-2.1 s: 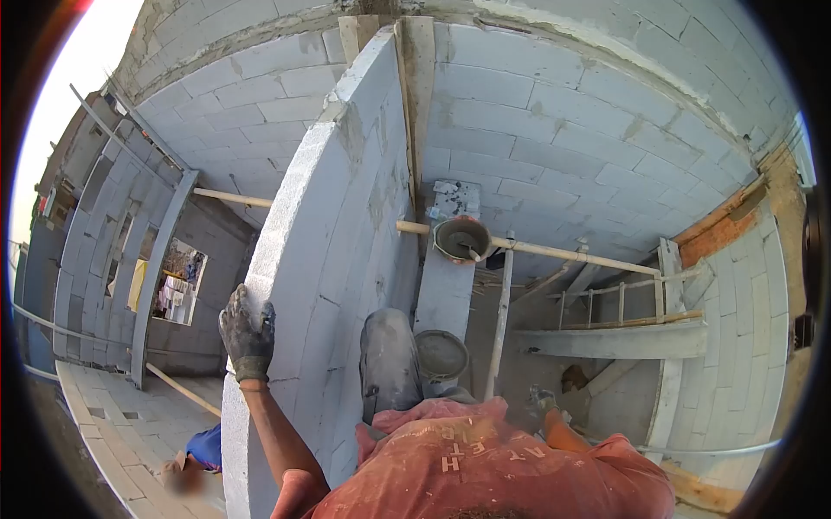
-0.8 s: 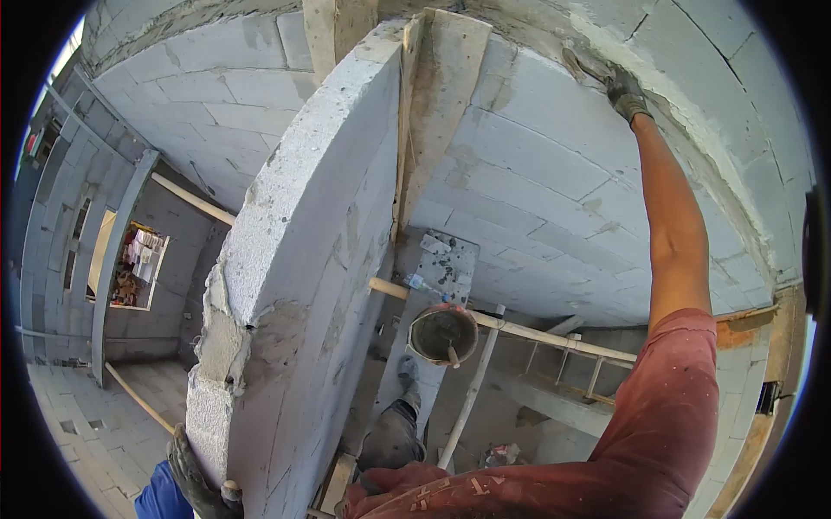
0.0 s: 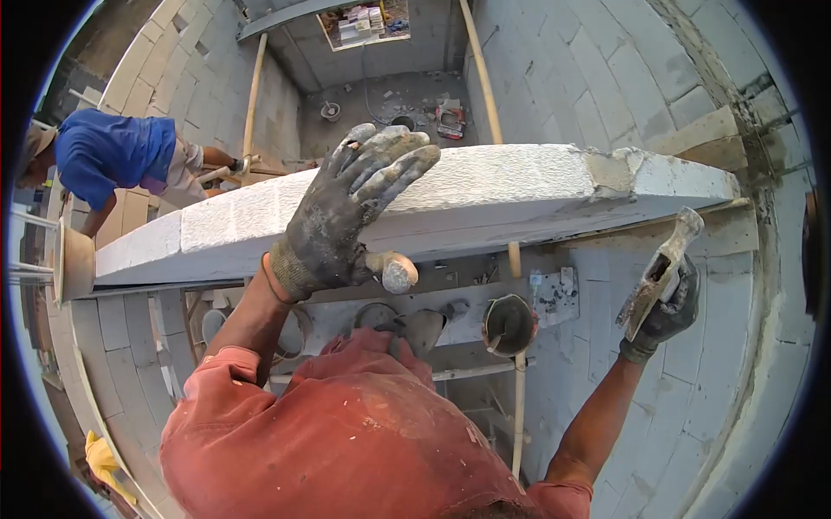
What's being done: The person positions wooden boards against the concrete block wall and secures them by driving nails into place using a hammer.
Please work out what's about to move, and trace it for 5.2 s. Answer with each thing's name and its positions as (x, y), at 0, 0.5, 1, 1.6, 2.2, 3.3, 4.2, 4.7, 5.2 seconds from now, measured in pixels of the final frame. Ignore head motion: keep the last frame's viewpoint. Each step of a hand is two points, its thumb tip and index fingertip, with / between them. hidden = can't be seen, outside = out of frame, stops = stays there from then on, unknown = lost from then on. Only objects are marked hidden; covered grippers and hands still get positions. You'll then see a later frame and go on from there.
claw hammer with wooden handle: (662, 272) (242, 191) (312, 167) (294, 174) (331, 159) (114, 253) stops
left hand: (421, 274)/(432, 156) (132, 232)/(129, 213) (127, 233)/(131, 236) (137, 227)/(139, 217) (101, 324)/(89, 295) (48, 291)/(47, 285) (80, 253)/(83, 249) stops
right hand: (656, 261)/(674, 251) (244, 190)/(246, 172) (318, 172)/(310, 143) (289, 179)/(303, 149) (327, 170)/(343, 141) (113, 243)/(107, 235) stops

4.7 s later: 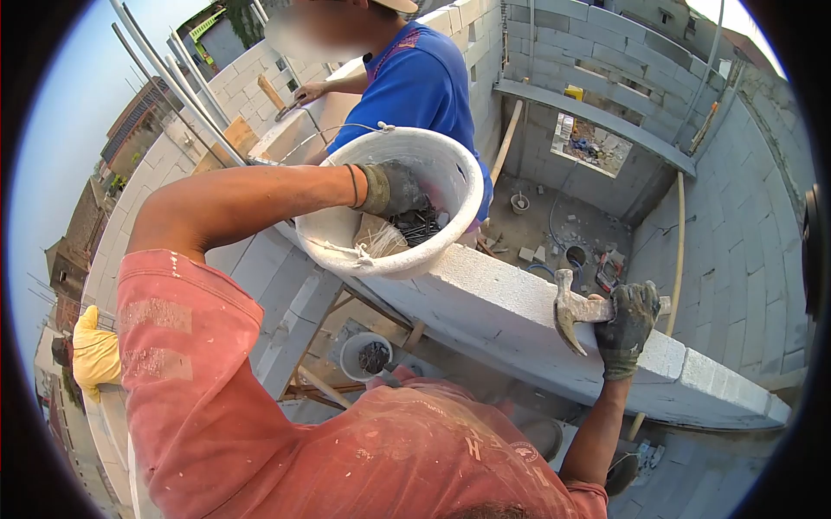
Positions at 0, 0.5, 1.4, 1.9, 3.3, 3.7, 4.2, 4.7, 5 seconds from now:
claw hammer with wooden handle: (588, 309) (590, 308) (590, 310) (577, 338) (405, 378) (421, 374) (393, 375) (338, 336) (333, 285)
handful of steel nails: (417, 214) (413, 209) (384, 157) (309, 389) (394, 413) (341, 415) (360, 402) (324, 339) (315, 328)
left hand: (408, 206)/(418, 203) (400, 203)/(405, 201) (389, 160)/(386, 167) (326, 381)/(330, 392) (403, 418)/(413, 419) (345, 407)/(351, 392) (361, 388)/(376, 391) (335, 334)/(342, 332) (320, 325)/(329, 322)
right hand: (604, 302)/(619, 294) (601, 302)/(615, 297) (603, 304)/(616, 300) (582, 318)/(597, 324) (402, 382)/(394, 379) (409, 380)/(411, 371) (385, 380)/(387, 371) (334, 338)/(336, 330) (330, 291)/(334, 292)

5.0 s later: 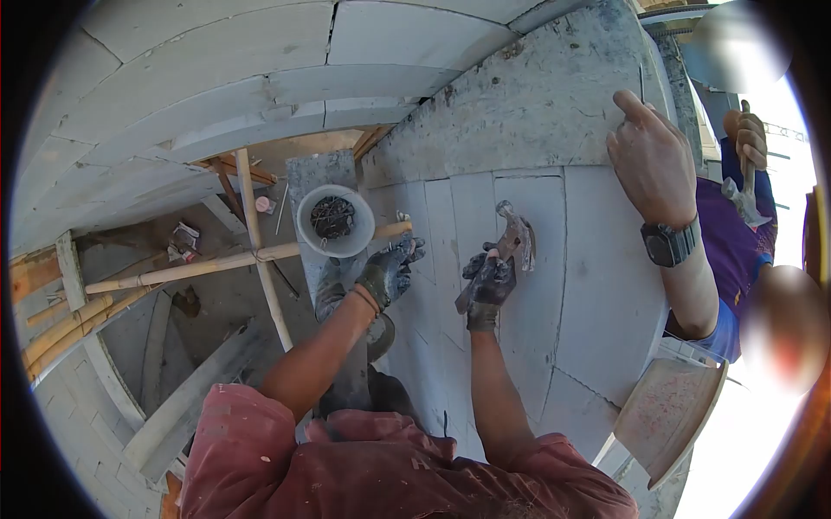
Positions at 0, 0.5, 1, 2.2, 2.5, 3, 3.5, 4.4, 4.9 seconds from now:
claw hammer with wooden handle: (504, 249) (521, 219) (498, 244) (439, 311) (449, 305) (447, 287) (439, 279) (433, 253) (466, 191)
handful of steel nails: (409, 250) (393, 276) (372, 276) (392, 249) (433, 192) (443, 182) (442, 177) (446, 137) (450, 133)
steel nail: hidden hidden hidden hidden (437, 178) (450, 171) (449, 166) (451, 127) (455, 123)
left hand: (409, 241)/(419, 246) (389, 268)/(396, 270) (368, 267)/(373, 268) (390, 238)/(397, 240) (437, 180)/(444, 186) (445, 171)/(448, 173) (441, 168)/(443, 164) (447, 125)/(445, 124) (447, 124)/(446, 123)
right hand: (494, 249)/(489, 248) (507, 212)/(506, 206) (487, 246)/(482, 238) (434, 313)/(431, 317) (444, 308)/(438, 312) (442, 292)/(436, 295) (436, 283)/(429, 286) (427, 260)/(424, 261) (454, 206)/(459, 200)

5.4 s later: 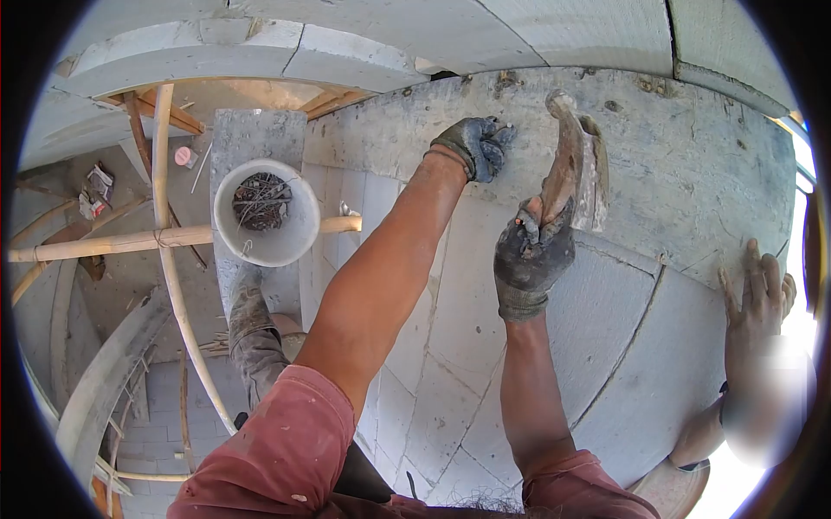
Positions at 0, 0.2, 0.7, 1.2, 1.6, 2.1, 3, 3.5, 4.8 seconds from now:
claw hammer with wooden handle: (566, 179) (526, 159) (529, 158) (536, 165) (505, 152) (540, 170) (519, 148) (503, 146) (512, 148)
handful of steel nails: (495, 140) (495, 141) (491, 138) (493, 139) (492, 138) (481, 155) (479, 152) stops
left hand: (491, 120)/(499, 123) (491, 121)/(500, 124) (491, 121)/(492, 125) (489, 122)/(494, 124) (490, 120)/(496, 123) (479, 167)/(477, 146) (485, 161)/(478, 151) (481, 169)/(473, 146) (474, 158)/(470, 141)
right hand: (525, 209)/(557, 187) (516, 199)/(534, 180) (504, 198)/(521, 187) (495, 192)/(518, 176) (495, 190)/(510, 189) (508, 207)/(521, 198) (498, 187)/(521, 173) (489, 187)/(504, 183) (491, 187)/(500, 189)

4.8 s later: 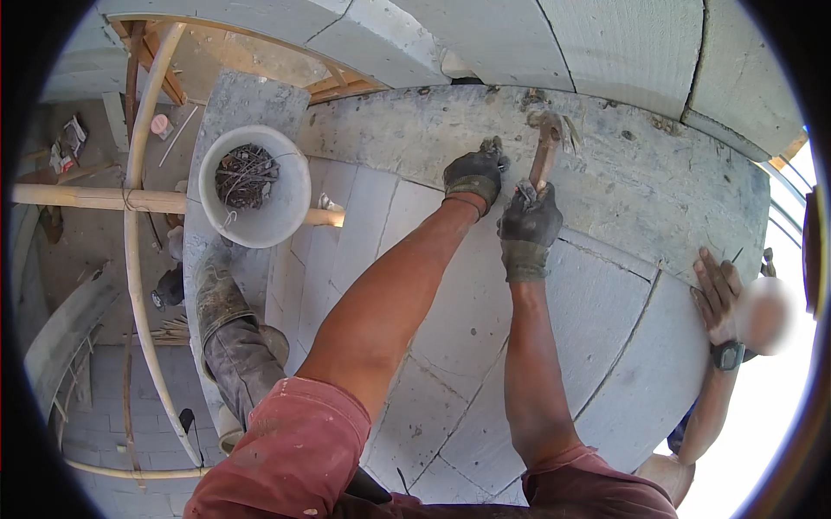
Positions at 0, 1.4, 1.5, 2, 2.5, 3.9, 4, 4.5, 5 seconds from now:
claw hammer with wooden handle: (544, 156) (579, 356) (604, 384) (608, 476) (620, 459) (621, 451) (618, 449) (637, 441) (713, 330)
handful of steel nails: (496, 153) (470, 382) (499, 421) outside (524, 514) (663, 412) (710, 323) (670, 198) (678, 203)
steel nail: hidden hidden hidden hidden (561, 501) (678, 387) (720, 303) (679, 198) (690, 203)
left hand: (495, 162)/(490, 146) (476, 397)/(481, 359) (498, 441)/(518, 402) outside/(556, 499) (533, 514)/(534, 497) (684, 400)/(660, 392) (725, 317)/(702, 313) (677, 190)/(679, 196) (684, 186)/(691, 197)
right hand: (520, 187)/(526, 191) (547, 393)/(541, 379) (577, 427)/(570, 410) (579, 510)/(579, 505) (591, 491)/(594, 484) (597, 486)/(596, 479) (595, 485)/(594, 477) (622, 475)/(615, 468) (689, 385)/(695, 361)

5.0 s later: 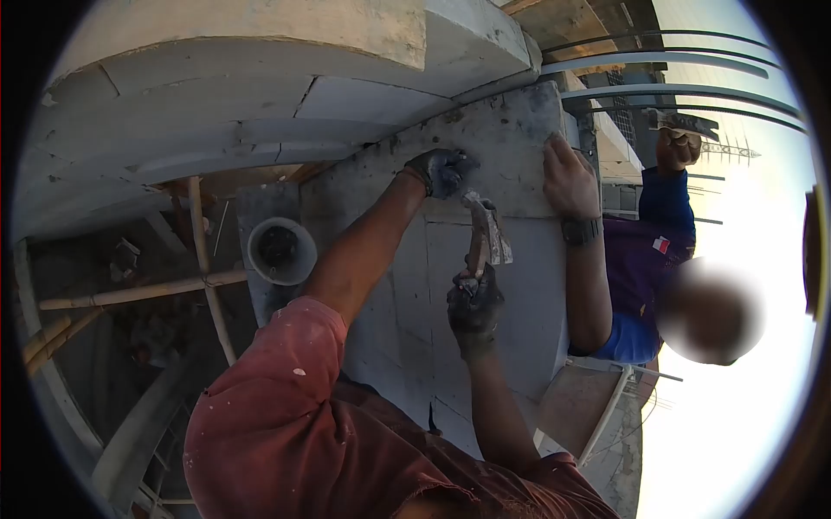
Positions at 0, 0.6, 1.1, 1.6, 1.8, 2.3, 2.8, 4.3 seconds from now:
claw hammer with wooden handle: (482, 241) (453, 183) (455, 176) (462, 182) (454, 184) (458, 172) (460, 188) (454, 176)
left hand: (461, 153)/(467, 158) (459, 157)/(462, 164) (462, 155)/(469, 153) (440, 170)/(445, 166) (457, 191)/(449, 160) (459, 189)/(452, 159) (457, 189)/(451, 160) (375, 293)/(378, 286)
right hand: (462, 283)/(469, 267) (457, 214)/(470, 201) (452, 215)/(463, 204) (442, 219)/(453, 202) (456, 213)/(467, 203) (455, 200)/(469, 194) (447, 215)/(459, 205) (455, 209)/(468, 203)

